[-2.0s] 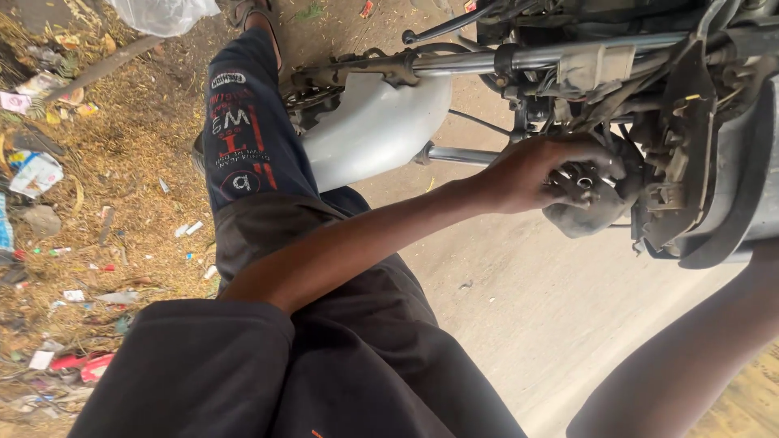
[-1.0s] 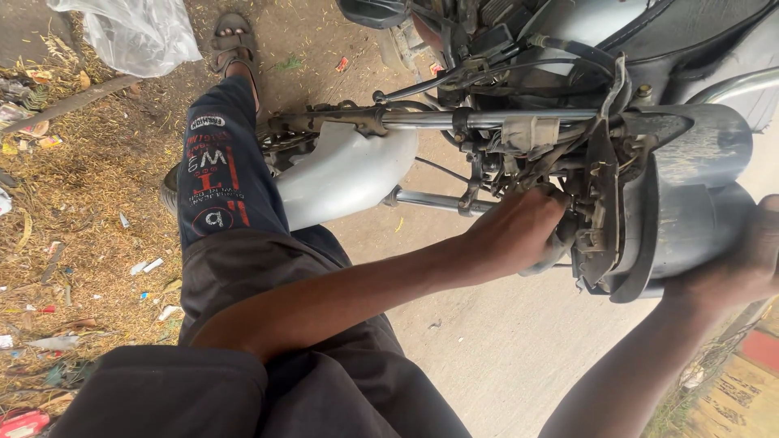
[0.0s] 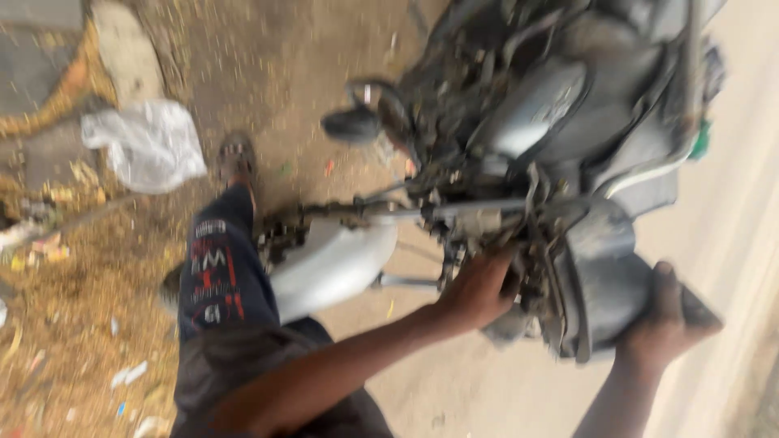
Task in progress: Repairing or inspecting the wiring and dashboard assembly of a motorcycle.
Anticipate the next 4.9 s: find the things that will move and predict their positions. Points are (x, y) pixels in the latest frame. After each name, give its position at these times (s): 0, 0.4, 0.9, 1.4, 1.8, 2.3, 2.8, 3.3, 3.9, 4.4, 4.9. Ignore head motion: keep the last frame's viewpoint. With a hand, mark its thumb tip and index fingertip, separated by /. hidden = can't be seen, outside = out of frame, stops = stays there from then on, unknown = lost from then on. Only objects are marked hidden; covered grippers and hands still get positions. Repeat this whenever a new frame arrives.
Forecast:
black instrument cluster housing: (602, 277) (593, 271) (591, 280) (595, 274) (607, 266) (607, 266) (581, 264) (599, 275) (584, 273) (610, 275) (616, 265)
left hand: (516, 284)/(521, 252) (523, 282)/(525, 269) (516, 280)/(521, 265) (493, 283)/(495, 262) (503, 298)/(504, 283) (515, 286)/(512, 257) (515, 277)/(514, 245) (532, 283)/(526, 262) (496, 242)/(500, 256) (501, 312)/(504, 292) (502, 295)/(503, 278)
right hand: (667, 272)/(669, 292) (661, 265)/(640, 287) (662, 274)/(648, 285) (655, 265)/(652, 288) (665, 266)/(646, 290) (667, 265)/(640, 288) (649, 274)/(643, 266) (664, 271)/(651, 280) (649, 273)/(642, 271) (688, 287)/(664, 314) (520, 337)/(513, 320)

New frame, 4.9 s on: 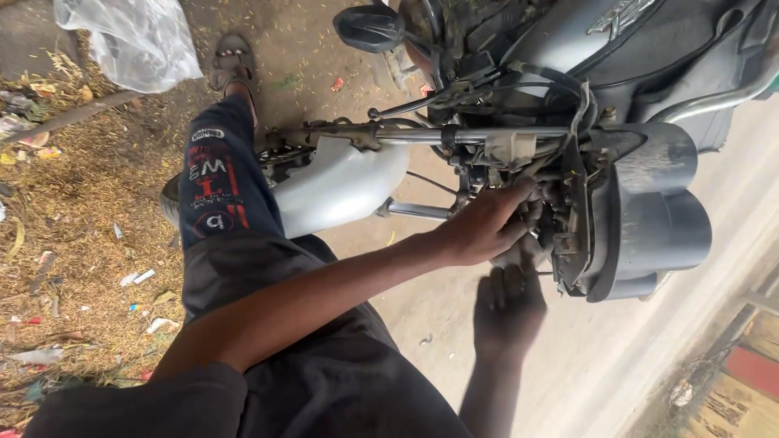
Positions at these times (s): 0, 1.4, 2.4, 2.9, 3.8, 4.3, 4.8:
steel open-ended spanner: hidden hidden hidden (540, 263) (551, 249) (546, 262) hidden
left hand: (527, 229)/(532, 212) (545, 258)/(561, 203) (576, 277)/(550, 196) (559, 229)/(543, 192) (551, 225)/(549, 209) (549, 239)/(547, 237) (532, 235)/(537, 199)
right hand: (537, 274)/(533, 257) (554, 269)/(550, 268) (551, 278)/(537, 281) (543, 280)/(543, 280) (548, 267)/(543, 263) (550, 264)/(538, 263) (512, 260)/(501, 252)

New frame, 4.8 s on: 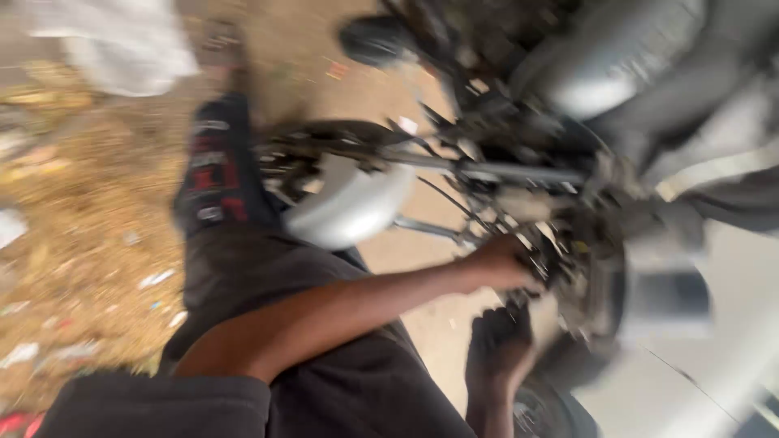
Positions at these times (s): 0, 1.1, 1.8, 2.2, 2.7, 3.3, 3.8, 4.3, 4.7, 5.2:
steel open-ended spanner: hidden (676, 412) hidden hidden hidden hidden hidden (736, 419) (675, 424) (691, 417)
left hand: (539, 290)/(547, 249) (562, 253)/(560, 240) (559, 261)/(565, 237) (561, 256)/(564, 236) (563, 257)/(557, 240) (561, 249)/(557, 244) (562, 252)/(564, 249) (565, 262)/(564, 247) (565, 248)/(561, 247) (570, 258)/(566, 248)
right hand: (519, 305)/(509, 297) (632, 414)/(632, 410) (777, 310)/(751, 307) outside/(750, 320) (772, 323)/(755, 317) outside/(771, 305) outside/(747, 315) (728, 426)/(694, 424) outside/(627, 436) (683, 429)/(663, 406)

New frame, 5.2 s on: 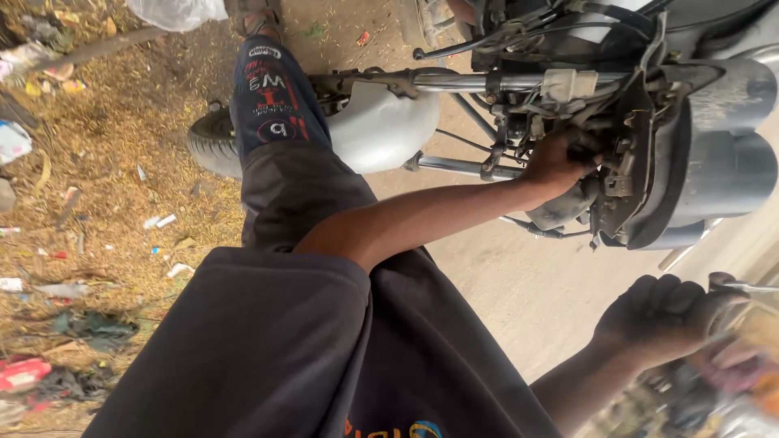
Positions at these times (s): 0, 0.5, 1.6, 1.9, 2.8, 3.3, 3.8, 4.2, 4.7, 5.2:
steel open-ended spanner: (745, 287) (743, 279) (687, 291) (688, 288) (592, 267) (605, 289) (550, 262) (547, 254) stops
right hand: (736, 302)/(712, 282) (710, 263)/(695, 260) (639, 265)/(637, 260) (638, 259)/(637, 254) (558, 265)/(563, 260) (611, 285)/(571, 289) (569, 248)/(545, 280) (563, 240)/(542, 270) stops

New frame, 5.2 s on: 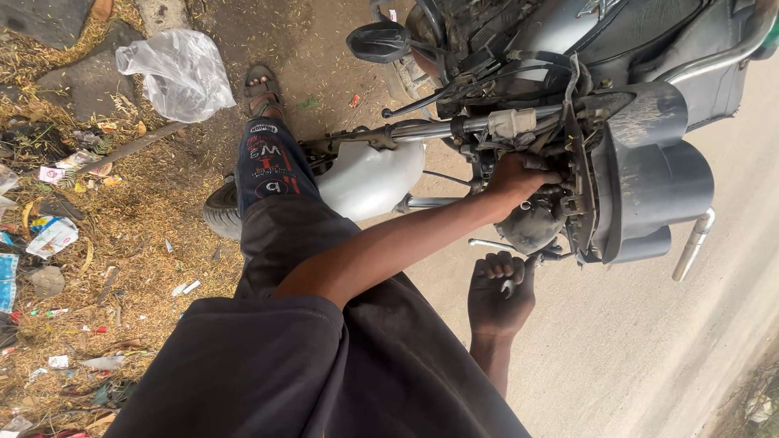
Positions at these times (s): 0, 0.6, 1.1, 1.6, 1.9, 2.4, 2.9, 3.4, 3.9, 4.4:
black instrument cluster housing: (648, 174) (648, 174) (648, 174) (648, 174) (648, 174) (648, 174) (648, 174) (648, 174) (648, 174) (631, 185)
steel open-ended spanner: (521, 273) (529, 286) (525, 282) (525, 284) (525, 282) hidden hidden hidden (635, 309) (646, 228)
small metal bolt piece: hidden hidden hidden hidden hidden hidden (560, 253) (512, 186) (600, 61) hidden
left hand: (558, 182)/(555, 174) (558, 180)/(557, 175) (563, 179)/(558, 174) (564, 176)/(553, 172) (554, 178)/(547, 174) (565, 241)/(578, 231) (594, 254)/(592, 244) (526, 189)/(513, 218) (639, 92)/(583, 94) (679, 74)/(620, 45)
right hand: (534, 259)/(517, 282) (555, 267)/(559, 256) (550, 261)/(549, 252) (549, 264)/(549, 251) (549, 260)/(547, 248) (538, 251)/(530, 225) (551, 249)/(543, 224) (497, 227)/(473, 239) (662, 300)/(633, 297) (665, 243)/(613, 243)

